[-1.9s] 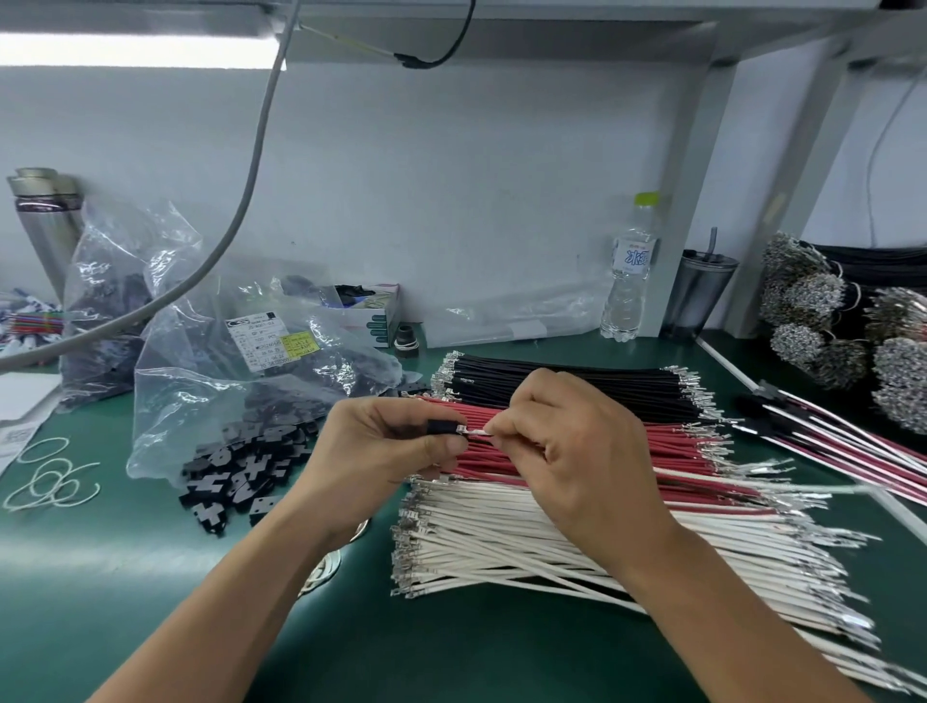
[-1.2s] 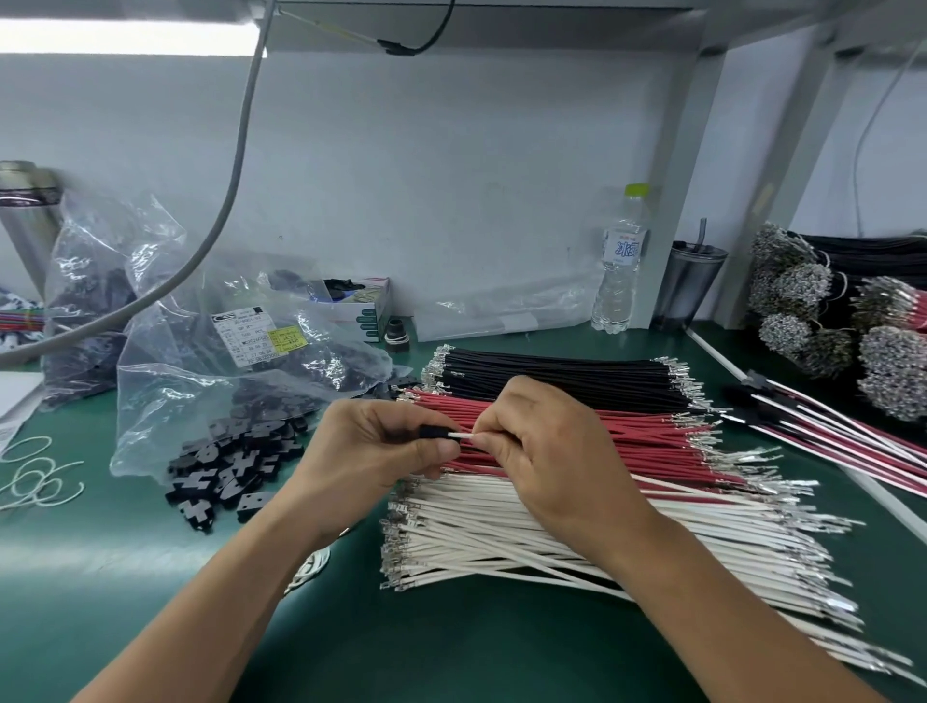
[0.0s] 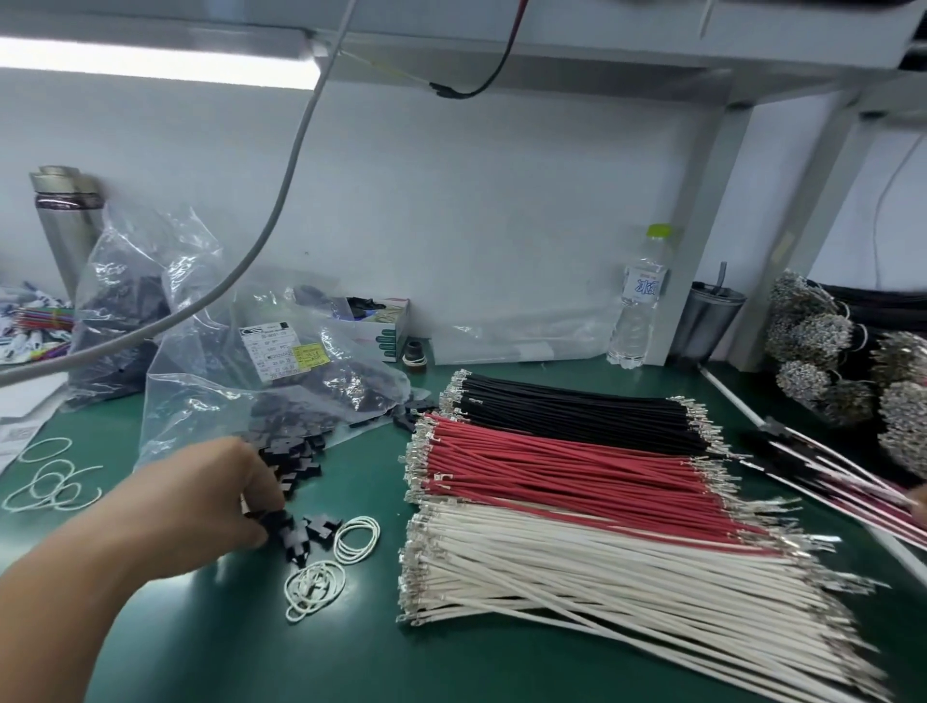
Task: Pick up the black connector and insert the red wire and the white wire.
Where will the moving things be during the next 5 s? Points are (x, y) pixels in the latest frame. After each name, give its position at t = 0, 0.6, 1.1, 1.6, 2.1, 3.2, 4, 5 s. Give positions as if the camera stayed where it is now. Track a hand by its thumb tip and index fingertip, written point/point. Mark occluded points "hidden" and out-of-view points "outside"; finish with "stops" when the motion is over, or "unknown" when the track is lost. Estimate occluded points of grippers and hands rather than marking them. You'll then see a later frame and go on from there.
black connector: (267, 519) (392, 407) (401, 410) (436, 429) (446, 431) (445, 449) (457, 444) (437, 411)
black wire: hidden hidden (621, 405) (501, 421) (500, 426) (548, 451) (520, 445) hidden
left hand: (257, 546)/(284, 519) (398, 420)/(413, 408) (413, 422)/(421, 404) (453, 440)/(464, 416) (461, 446)/(460, 422) (464, 467)/(466, 442) (472, 457)/(473, 431) (435, 408)/(436, 401)

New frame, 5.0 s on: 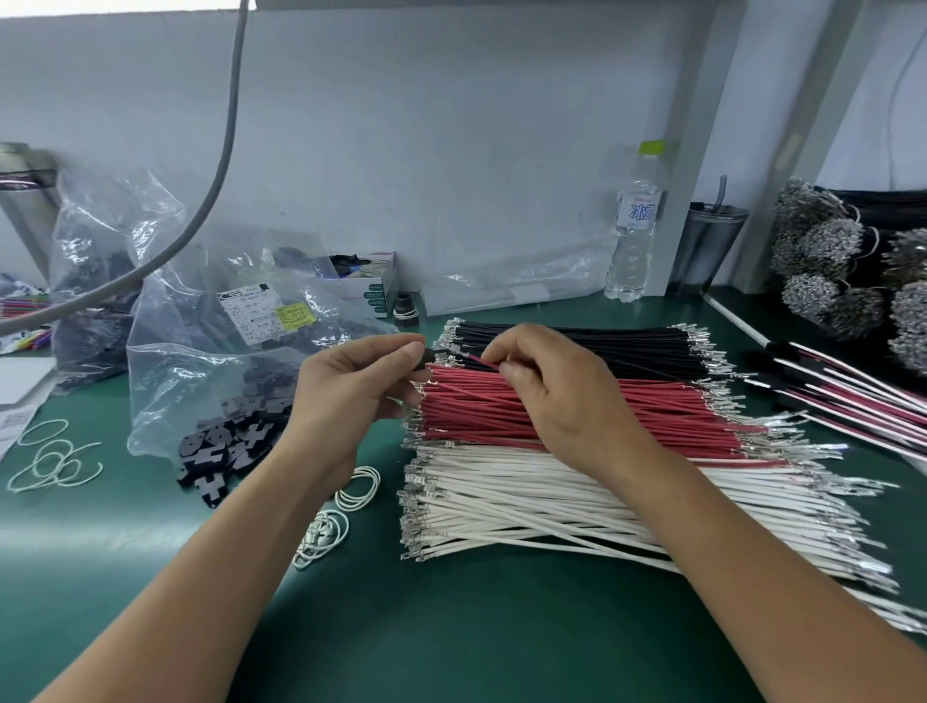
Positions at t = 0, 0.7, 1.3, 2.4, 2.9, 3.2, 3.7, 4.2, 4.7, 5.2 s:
black connector: (424, 355) (430, 374) (429, 374) (440, 381) stops
red wire: (485, 364) (474, 377) (474, 378) (485, 384) (474, 391) (477, 388) (581, 398) (579, 397) hidden hidden
white wire: hidden hidden hidden hidden hidden hidden hidden hidden (497, 461) (481, 390)
left hand: (421, 351)/(423, 345) (425, 363)/(442, 369) (426, 357)/(435, 377) (457, 388)/(459, 388) (454, 391)/(457, 385) (452, 386)/(459, 386) (447, 386)/(451, 371) (450, 390)/(453, 376) stops
right hand: (502, 363)/(486, 358) (487, 379)/(475, 377) (492, 375)/(479, 377) (497, 374)/(488, 376) (480, 386)/(485, 394) (485, 380)/(491, 382) (466, 474)/(476, 472) (480, 475)/(482, 477) (491, 454)/(501, 467) (497, 397)/(493, 399)

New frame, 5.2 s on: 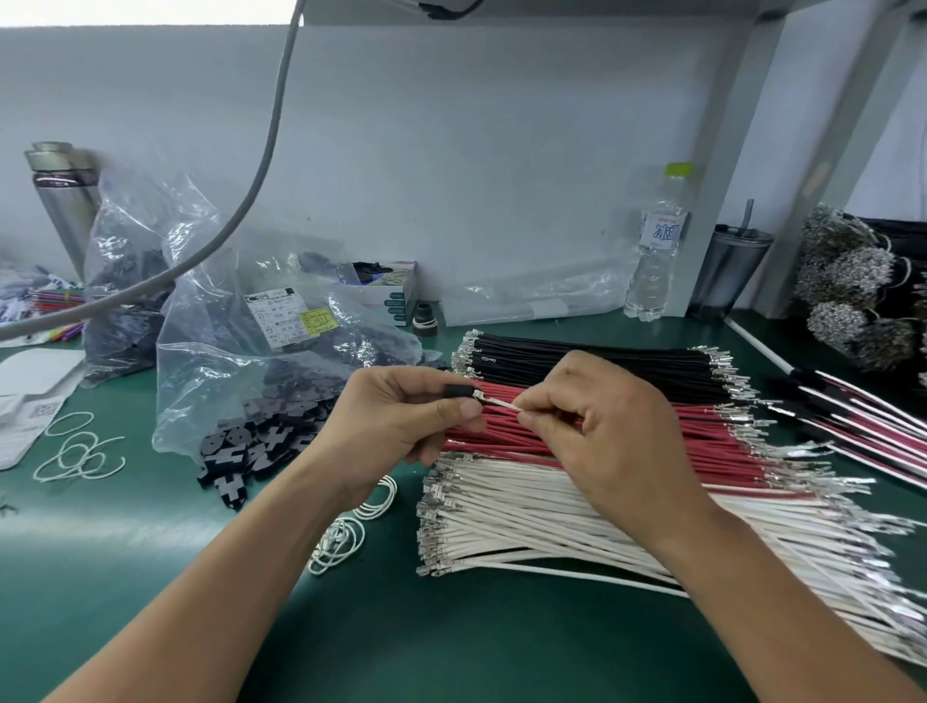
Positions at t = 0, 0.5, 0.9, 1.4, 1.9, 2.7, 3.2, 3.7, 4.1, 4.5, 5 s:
black connector: (459, 391) (468, 400) (468, 414) (465, 400) (470, 411) hidden hidden hidden hidden hidden hidden
white wire: (504, 404) (510, 403) (507, 412) (507, 404) (498, 418) (800, 385) (901, 436) hidden hidden hidden hidden
black connector: hidden hidden hidden hidden hidden hidden hidden hidden (363, 372) (388, 370) (392, 369)
left hand: (476, 406)/(478, 390) (482, 416)/(487, 399) (483, 427)/(490, 418) (482, 418)/(488, 406) (490, 428)/(493, 419) (417, 347)/(417, 341) (361, 404)/(358, 393) (337, 397)/(339, 396) (369, 357)/(344, 371) (386, 343)/(397, 371) (363, 367)/(398, 359)
right hand: (520, 413)/(516, 414) (529, 400)/(531, 410) (525, 405)/(525, 416) (527, 400)/(528, 412) (505, 416)/(516, 427) (809, 116)/(775, 120) outside/(922, 466) (539, 350)/(528, 333) (543, 349)/(534, 346) (553, 343)/(540, 343) (531, 357)/(525, 350)

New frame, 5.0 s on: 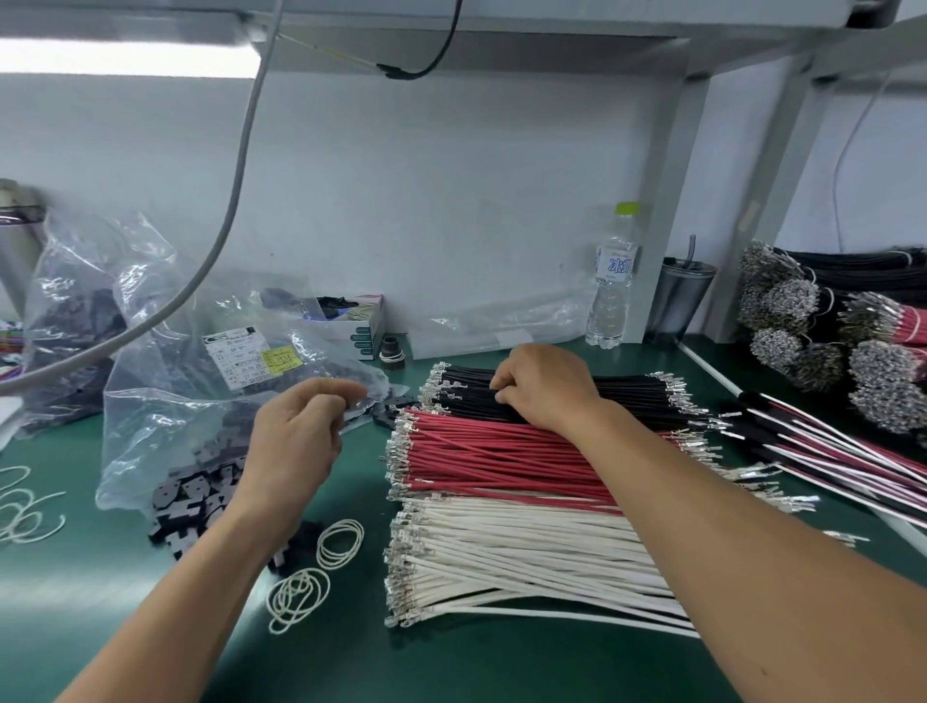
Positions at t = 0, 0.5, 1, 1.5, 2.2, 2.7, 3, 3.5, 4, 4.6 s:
black connector: (357, 410) (362, 409) (406, 423) (422, 427) (430, 436) (434, 433) (406, 411) (403, 409) (418, 415) (416, 419)
black wire: hidden (616, 394) (486, 417) (471, 419) (632, 456) (628, 452) (604, 439) (617, 444) (629, 453) hidden
left hand: (327, 408)/(363, 398) (375, 419)/(375, 390) (410, 436)/(418, 408) (425, 446)/(431, 420) (439, 450)/(445, 420) (435, 446)/(446, 421) (412, 420)/(408, 397) (397, 411)/(401, 402) (406, 411)/(422, 409) (406, 409)/(423, 413)
right hand: (497, 389)/(491, 382) (508, 370)/(492, 362) (513, 418)/(502, 413) (497, 405)/(496, 409) (473, 431)/(468, 431) (470, 424)/(473, 423) (450, 464)/(448, 460) (488, 426)/(467, 419) (478, 419)/(469, 409) (479, 422)/(476, 415)

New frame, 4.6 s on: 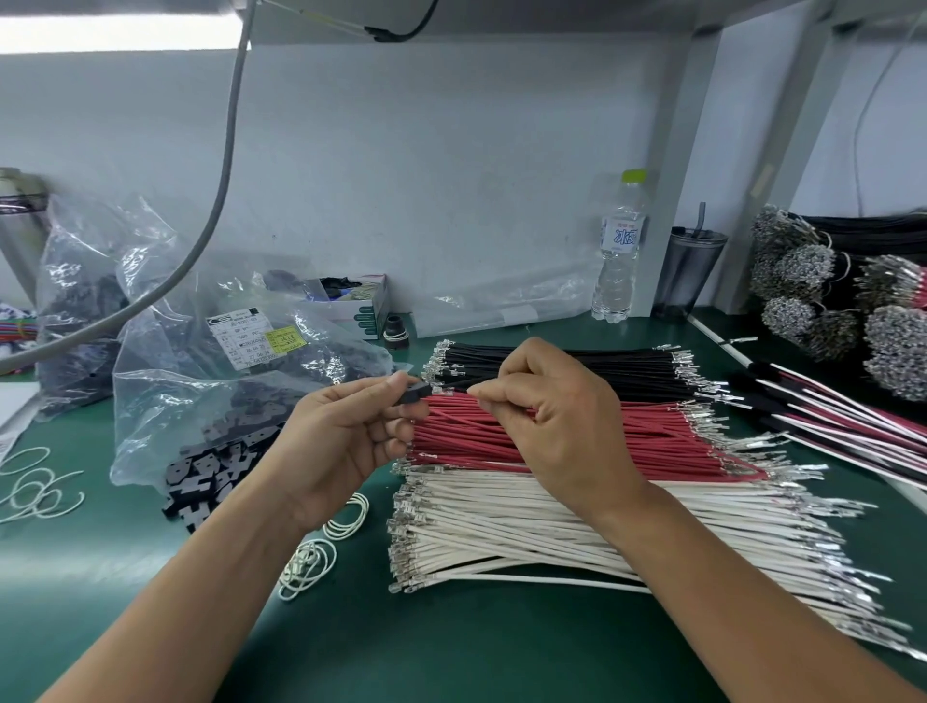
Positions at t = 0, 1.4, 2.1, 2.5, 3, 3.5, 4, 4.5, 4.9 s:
black connector: (416, 393) (409, 395) (428, 401) (429, 407) (428, 408) (420, 408) (419, 409) (420, 401) (426, 404)
red wire: (461, 396) (452, 400) (452, 397) (459, 414) (472, 415) hidden hidden hidden hidden
white wire: hidden hidden hidden hidden hidden hidden (472, 491) (471, 413) (470, 412)
left hand: (405, 384)/(422, 387) (401, 379)/(419, 389) (419, 386)/(433, 395) (442, 421)/(444, 403) (437, 424)/(442, 416) (433, 423)/(432, 410) (433, 422)/(432, 409) (429, 419)/(435, 401) (439, 424)/(444, 402)
right hand: (479, 394)/(475, 388) (472, 403)/(463, 393) (481, 393)/(470, 386) (468, 411)/(469, 409) (473, 411)/(476, 402) (461, 475)/(472, 481) (467, 478)/(476, 487) (487, 414)/(486, 420) (487, 412)/(485, 419)

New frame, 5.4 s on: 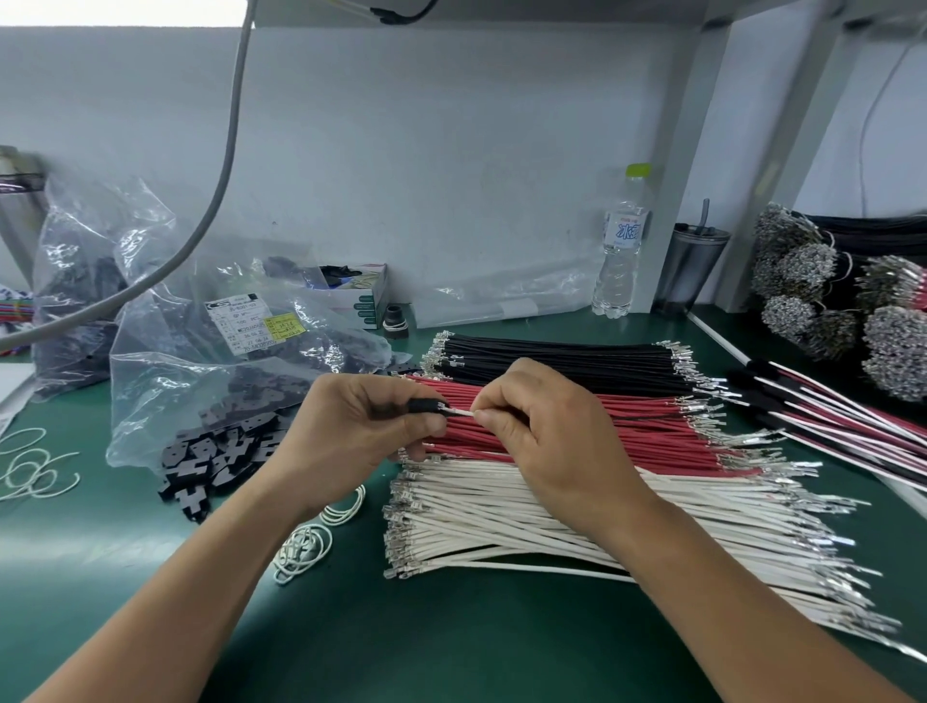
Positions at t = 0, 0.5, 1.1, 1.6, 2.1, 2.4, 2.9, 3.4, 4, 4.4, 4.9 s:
black connector: (424, 406) (435, 416) (424, 381) (629, 254) hidden hidden hidden hidden hidden hidden hidden
white wire: (461, 413) (632, 465) (648, 439) (729, 278) hidden hidden hidden hidden hidden hidden hidden
black connector: hidden hidden hidden hidden hidden hidden hidden (327, 433) (409, 387) (416, 392) (421, 399)
black wire: hidden hidden hidden hidden hidden hidden (487, 347) (481, 300) (472, 377) (478, 381) (481, 394)
left hand: (441, 424)/(444, 404) (452, 433)/(456, 416) (432, 398)/(439, 380) (298, 429)/(288, 427) (284, 428)/(272, 423) (306, 428)/(298, 433) (335, 433)/(328, 423) (323, 428)/(334, 431) (416, 404)/(421, 380) (423, 409)/(430, 380) (433, 413)/(443, 385)
right hand: (477, 408)/(477, 418) (469, 403)/(470, 411) (472, 374)/(484, 376) (747, 293)/(743, 294) (743, 376)/(720, 368) (488, 360)/(482, 351) (504, 349)/(496, 345) (534, 302)/(505, 286) (494, 378)/(486, 373) (496, 383)/(487, 374) (494, 398)/(488, 386)

